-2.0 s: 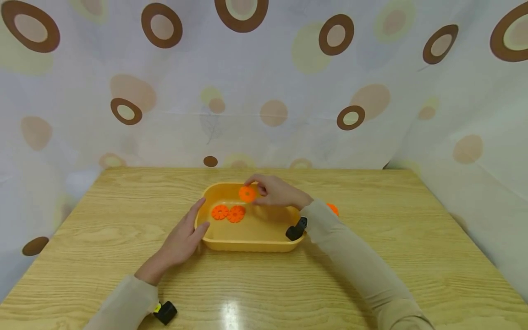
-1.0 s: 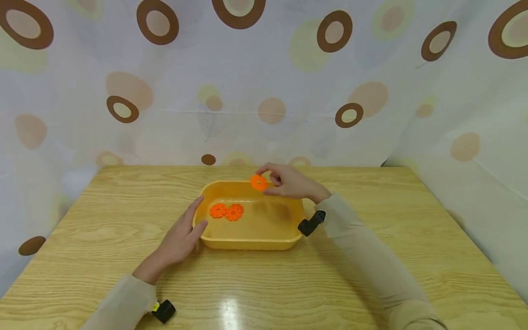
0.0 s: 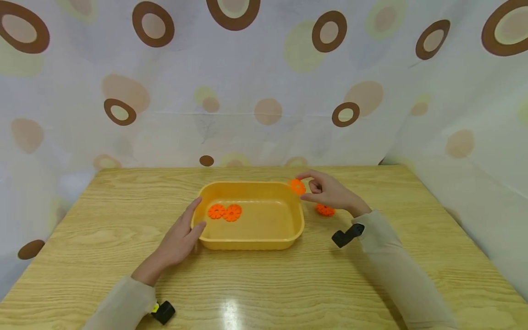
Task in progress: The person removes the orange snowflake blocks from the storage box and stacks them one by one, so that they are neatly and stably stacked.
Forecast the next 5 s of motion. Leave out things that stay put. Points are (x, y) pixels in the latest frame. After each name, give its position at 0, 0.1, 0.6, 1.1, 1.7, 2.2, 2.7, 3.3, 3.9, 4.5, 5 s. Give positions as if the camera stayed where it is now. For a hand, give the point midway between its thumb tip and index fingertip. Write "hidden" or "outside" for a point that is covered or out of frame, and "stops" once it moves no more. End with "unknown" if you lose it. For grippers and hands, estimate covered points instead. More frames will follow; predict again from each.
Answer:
orange snowflake block: (298, 187) (302, 188) (324, 193) (327, 205) stops
right hand: (302, 188) (306, 189) (327, 195) (330, 206) (331, 205) (329, 199) (309, 189) (289, 184) (272, 184) (254, 188) (248, 192)

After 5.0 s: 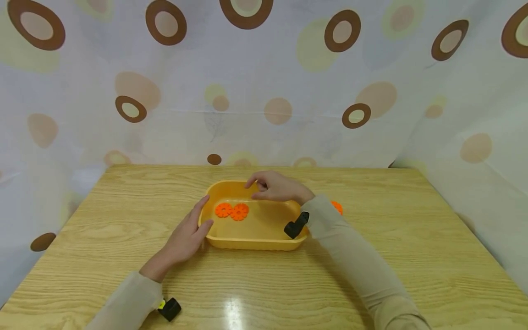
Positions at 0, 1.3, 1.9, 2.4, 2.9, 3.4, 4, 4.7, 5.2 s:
orange snowflake block: (239, 212) (239, 212) (239, 213) (240, 213) (240, 210) (240, 202) (244, 193) (257, 189) (279, 183)
right hand: (256, 192) (245, 212) (246, 213) (248, 212) (247, 208) (246, 202) (250, 193) (262, 188) (283, 184)

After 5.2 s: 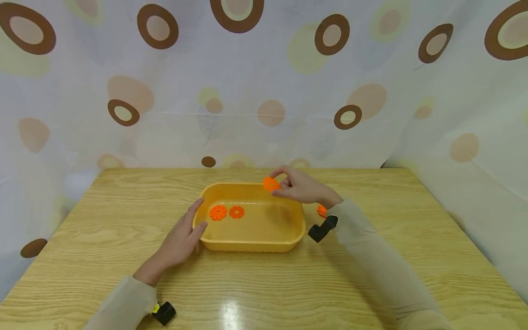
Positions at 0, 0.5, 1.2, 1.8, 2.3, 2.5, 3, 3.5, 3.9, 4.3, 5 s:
orange snowflake block: (272, 184) (296, 183) (326, 193) (330, 205) (326, 207) stops
right hand: (276, 185) (300, 184) (327, 194) (331, 204) (332, 204) (331, 203) (321, 197) (311, 191) (301, 190) (290, 187) (271, 187)

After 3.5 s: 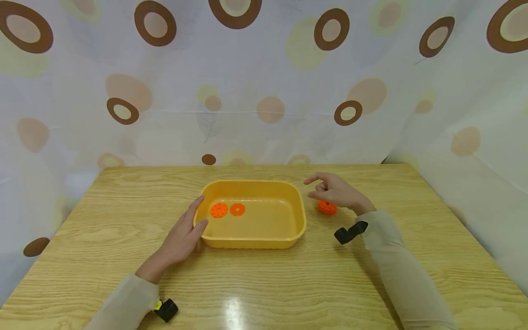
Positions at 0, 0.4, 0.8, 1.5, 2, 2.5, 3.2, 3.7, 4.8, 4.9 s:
right hand: (311, 188) (301, 187) (290, 184) (271, 185) (257, 185) (248, 194) (245, 206) (244, 210) (250, 215) (251, 215)

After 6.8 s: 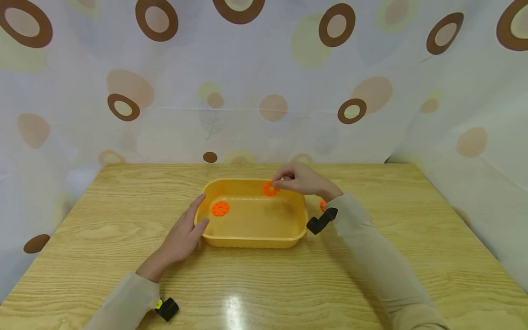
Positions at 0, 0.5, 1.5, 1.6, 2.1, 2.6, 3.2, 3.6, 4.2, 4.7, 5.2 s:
orange snowflake block: (271, 188) (300, 184) (330, 201) stops
right hand: (279, 185) (307, 180) (335, 196) (335, 196) (336, 194) (333, 186) (309, 182) (295, 182) (278, 184) (271, 184) (258, 185)

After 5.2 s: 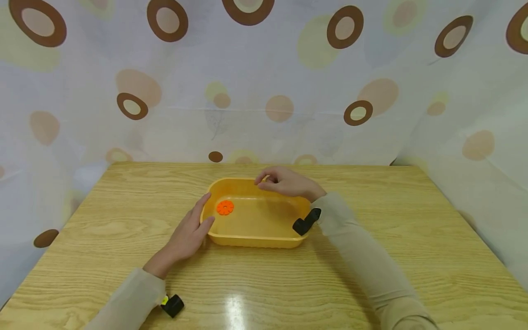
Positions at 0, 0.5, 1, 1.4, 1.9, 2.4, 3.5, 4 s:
orange snowflake block: (225, 208) (225, 208) (225, 208) (225, 208) (225, 208) (225, 209) (232, 211) (232, 199)
right hand: (264, 185) (254, 189) (240, 199) (234, 202) (233, 205) (233, 207) (239, 208) (239, 198)

